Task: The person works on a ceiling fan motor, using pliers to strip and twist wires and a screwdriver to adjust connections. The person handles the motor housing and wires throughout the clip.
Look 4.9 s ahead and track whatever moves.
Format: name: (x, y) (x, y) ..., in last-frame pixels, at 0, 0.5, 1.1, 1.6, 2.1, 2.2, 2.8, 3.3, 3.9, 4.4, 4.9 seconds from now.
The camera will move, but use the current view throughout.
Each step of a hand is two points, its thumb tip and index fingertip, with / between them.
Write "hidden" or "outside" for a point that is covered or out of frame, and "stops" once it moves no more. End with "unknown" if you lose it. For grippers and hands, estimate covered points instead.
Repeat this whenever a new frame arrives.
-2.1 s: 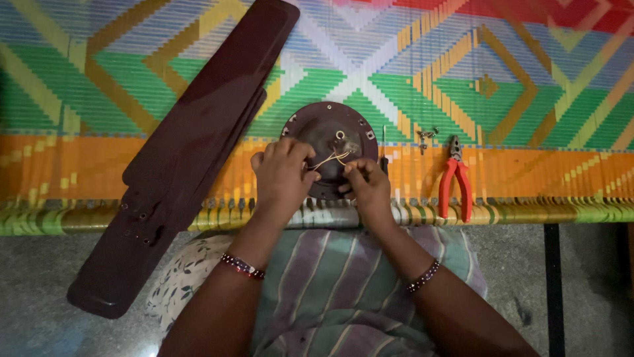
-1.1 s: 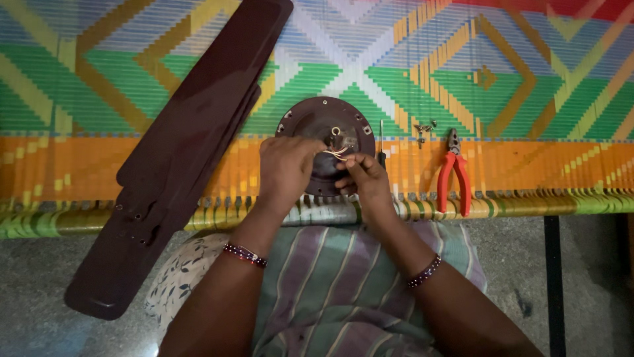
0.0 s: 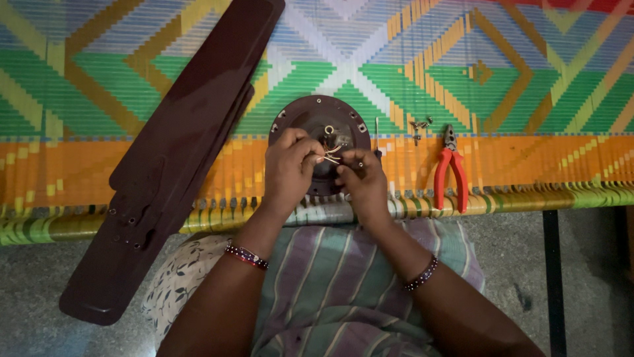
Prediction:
red-handled pliers: (450, 167) (450, 167) (450, 167) (450, 167) (450, 167) (451, 167) (453, 162) (364, 218) (354, 209) stops
left hand: (322, 155)/(319, 151) (321, 157)/(319, 154) (323, 161)/(322, 160) (333, 169)/(332, 167) (336, 177)/(330, 171) (336, 171)/(330, 168) (322, 163)/(332, 155) (328, 156)/(331, 157) stops
right hand: (340, 169)/(346, 157) (341, 171)/(343, 174) (342, 171)/(344, 165) (343, 168)/(340, 171) (409, 162)/(418, 162) (424, 174)/(441, 178) (443, 165)/(451, 169) (388, 233)/(368, 209) (374, 220)/(366, 212) (372, 221)/(368, 219) (363, 220)/(357, 207)

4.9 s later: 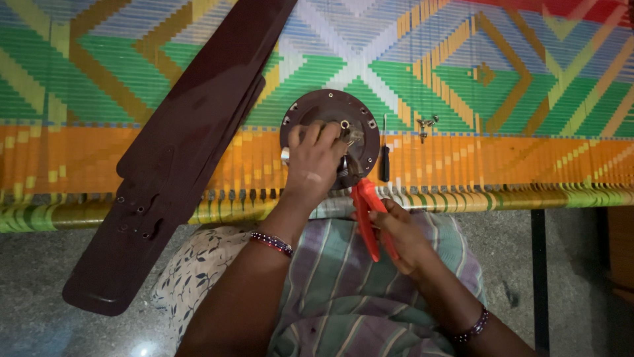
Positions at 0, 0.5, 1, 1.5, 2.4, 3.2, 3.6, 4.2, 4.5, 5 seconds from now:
right hand: (372, 214)/(365, 202) (372, 207)/(361, 200) (363, 208)/(360, 199) (372, 206)/(363, 198) (363, 209)/(358, 199) (361, 207)/(354, 205) (363, 207)/(356, 206) (365, 206)/(357, 203) (360, 208)/(355, 202) (369, 203)/(358, 197)

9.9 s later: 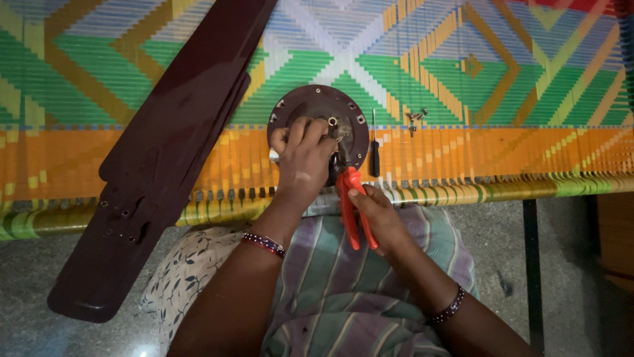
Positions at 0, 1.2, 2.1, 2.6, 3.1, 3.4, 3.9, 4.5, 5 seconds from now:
red-handled pliers: (352, 191) (353, 187) (350, 185) (352, 187) (352, 188) (351, 187) (351, 187) (353, 186) (401, 165)
right hand: (353, 192)/(346, 197) (354, 187)/(346, 187) (351, 187)/(343, 187) (356, 188)/(348, 189) (350, 190)/(347, 191) (355, 187)/(347, 187) (350, 189)/(344, 189) (359, 189)/(349, 186) (391, 175)/(402, 175)

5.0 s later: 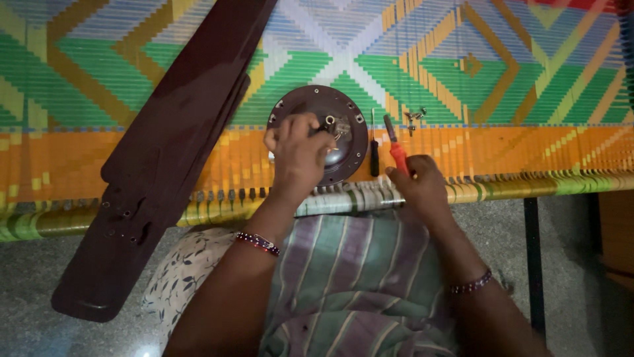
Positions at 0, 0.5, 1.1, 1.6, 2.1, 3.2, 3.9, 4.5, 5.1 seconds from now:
right hand: (390, 172)/(402, 172) (392, 177)/(412, 167) (357, 154)/(352, 152) (345, 150)/(342, 151) (343, 148)/(343, 146) (341, 146)/(338, 145) (340, 154)/(340, 142) (341, 147)/(338, 154) (342, 150)/(339, 153)

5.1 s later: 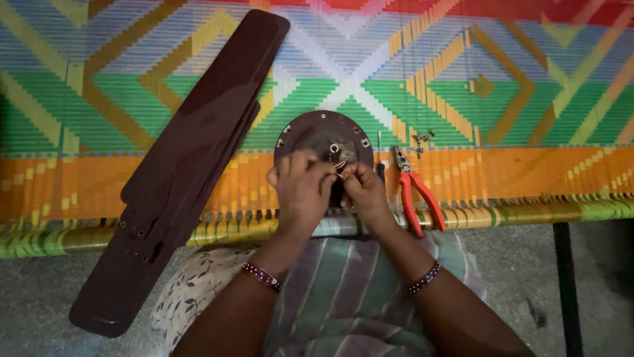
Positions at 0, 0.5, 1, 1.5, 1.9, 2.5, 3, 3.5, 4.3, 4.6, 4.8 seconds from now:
round dark brown fan motor: (324, 159) (324, 159) (320, 162) (329, 216) (336, 267) (334, 265) (328, 204) (325, 194) (315, 191) stops
thin pale motor wires: (340, 169) (337, 164) (323, 169) (322, 221) (324, 276) (322, 278) (316, 202) (323, 198) (328, 196) stops
left hand: (332, 179)/(331, 174) (330, 169)/(330, 170) (270, 158)/(265, 157) (259, 187)/(275, 209) (283, 246)/(285, 273) (281, 236)/(279, 238) (278, 172)/(279, 184) (308, 198)/(310, 191) (320, 198)/(321, 195) stops
right hand: (345, 174)/(342, 177) (355, 175)/(351, 173) (362, 163)/(368, 155) (380, 215)/(379, 207) (382, 254)/(382, 249) (383, 244)/(378, 247) (372, 186)/(368, 191) (380, 189)/(385, 176) (337, 202)/(334, 197) stops

